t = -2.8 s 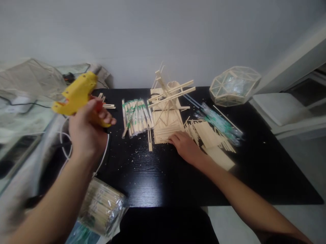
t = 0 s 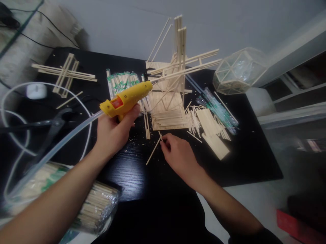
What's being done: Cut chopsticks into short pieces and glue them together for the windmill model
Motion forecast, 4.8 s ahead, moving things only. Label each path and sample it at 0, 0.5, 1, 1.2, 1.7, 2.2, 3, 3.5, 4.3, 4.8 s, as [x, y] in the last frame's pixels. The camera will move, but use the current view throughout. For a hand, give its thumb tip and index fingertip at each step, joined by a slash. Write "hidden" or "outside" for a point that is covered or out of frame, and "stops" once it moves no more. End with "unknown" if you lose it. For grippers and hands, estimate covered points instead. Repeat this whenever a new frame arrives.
yellow hot glue gun: [126, 100] [128, 101] [128, 102] [128, 101] [127, 101] [134, 104] [135, 106] [141, 115] [143, 120] [143, 120]
short chopstick piece: [161, 138] [172, 150] [173, 156] [173, 156] [173, 156] [171, 151] [177, 140] [189, 135] [190, 133] [192, 132]
left hand: [138, 108]/[134, 117] [139, 108]/[137, 114] [139, 109]/[135, 117] [139, 109]/[136, 112] [138, 108]/[134, 117] [143, 111]/[140, 114] [144, 112]/[141, 112] [147, 123]/[146, 118] [147, 127]/[142, 128] [147, 127]/[142, 129]
right hand: [163, 142]/[161, 142] [171, 145]/[169, 139] [163, 141]/[159, 142] [162, 139]/[159, 143] [153, 134]/[156, 137] [175, 165]/[166, 139] [173, 161]/[167, 131] [180, 156]/[175, 130] [181, 155]/[174, 129] [181, 151]/[176, 127]

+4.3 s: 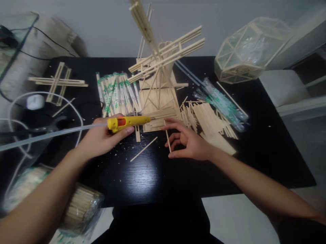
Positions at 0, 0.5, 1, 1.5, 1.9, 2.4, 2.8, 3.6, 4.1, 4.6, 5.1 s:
short chopstick piece: [168, 138] [168, 137] [170, 137] [168, 140] [170, 135] [166, 127] [166, 128] [166, 128] [163, 124] [165, 124] [166, 137]
right hand: [170, 159]/[162, 131] [170, 155]/[163, 128] [167, 150]/[168, 115] [164, 146]/[165, 140] [167, 141]/[167, 136] [175, 133]/[169, 131] [176, 133]/[169, 131] [174, 129]/[172, 132] [172, 125]/[168, 126] [172, 129]/[171, 128] [166, 140]/[168, 137]

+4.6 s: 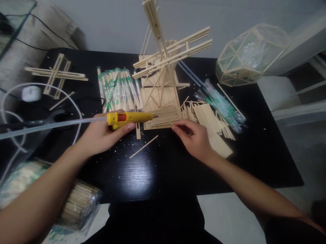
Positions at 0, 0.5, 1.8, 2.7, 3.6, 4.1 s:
yellow hot glue gun: [128, 119] [128, 119] [132, 124] stops
short chopstick piece: [169, 122] [168, 134] [165, 142] stops
left hand: [131, 125]/[128, 127] [132, 127]/[134, 124] [137, 131]/[138, 128] stops
right hand: [174, 127]/[172, 127] [168, 138]/[169, 135] [166, 146]/[164, 124] [165, 149]/[164, 126] stops

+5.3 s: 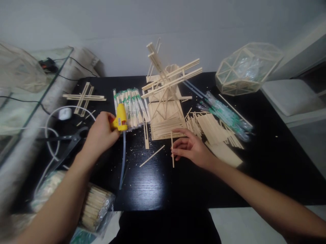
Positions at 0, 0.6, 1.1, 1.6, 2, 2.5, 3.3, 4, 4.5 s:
yellow hot glue gun: [120, 119] [108, 120] [106, 123] stops
short chopstick piece: [152, 156] [152, 156] [158, 150] [168, 157] [170, 159] [172, 160] stops
short chopstick piece: [172, 149] [172, 149] [175, 156] [175, 157] [175, 159] [175, 159] stops
left hand: [117, 129]/[114, 120] [104, 127]/[99, 118] [157, 152]/[154, 153] [170, 151]/[167, 156] [173, 153]/[170, 157] [174, 154]/[171, 158] [176, 155]/[173, 157] [176, 159]/[174, 159] [176, 157]/[174, 161]
right hand: [173, 153]/[172, 133] [173, 151]/[173, 133] [174, 159]/[175, 141] [173, 160]/[175, 142] [174, 156]/[175, 143] [173, 155]/[174, 144] [173, 156]/[174, 144] [175, 154]/[175, 144] [175, 153]/[175, 145]

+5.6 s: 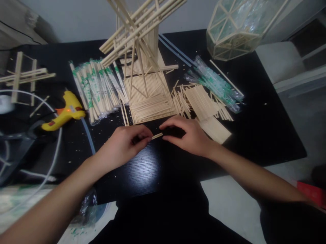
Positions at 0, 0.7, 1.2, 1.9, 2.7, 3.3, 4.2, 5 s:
yellow hot glue gun: [67, 111] [67, 111] [67, 111] [67, 111] [67, 111] [67, 111] [72, 107] [97, 129]
short chopstick piece: [152, 138] [152, 137] [152, 137] [152, 137] [152, 137] [144, 139] stops
short chopstick piece: [153, 138] [153, 138] [153, 138] [152, 137] [153, 137] [144, 140] stops
left hand: [151, 139]/[152, 139] [149, 138]/[151, 138] [149, 139]/[151, 141] [148, 138]/[151, 140] [149, 139]/[151, 139] [105, 110]/[107, 107] [78, 118]/[67, 113] [95, 133]/[97, 134]

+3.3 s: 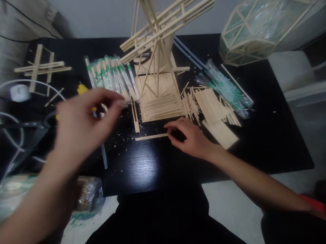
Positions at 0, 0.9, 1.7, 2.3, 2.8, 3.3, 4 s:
yellow hot glue gun: [83, 95] [84, 100] [110, 123] [131, 134] [133, 135] [137, 136] [144, 135]
short chopstick piece: [152, 137] [151, 137] [152, 137] [155, 136] [156, 136] [159, 136] [164, 135]
short chopstick piece: [152, 138] [151, 138] [152, 138] [155, 137] [156, 137] [159, 136] [164, 136]
left hand: [120, 106]/[121, 103] [89, 112]/[79, 106] [108, 127]/[109, 128] [135, 140]/[124, 143] [137, 141]/[126, 145] [139, 142]/[135, 144] [146, 143]/[138, 144]

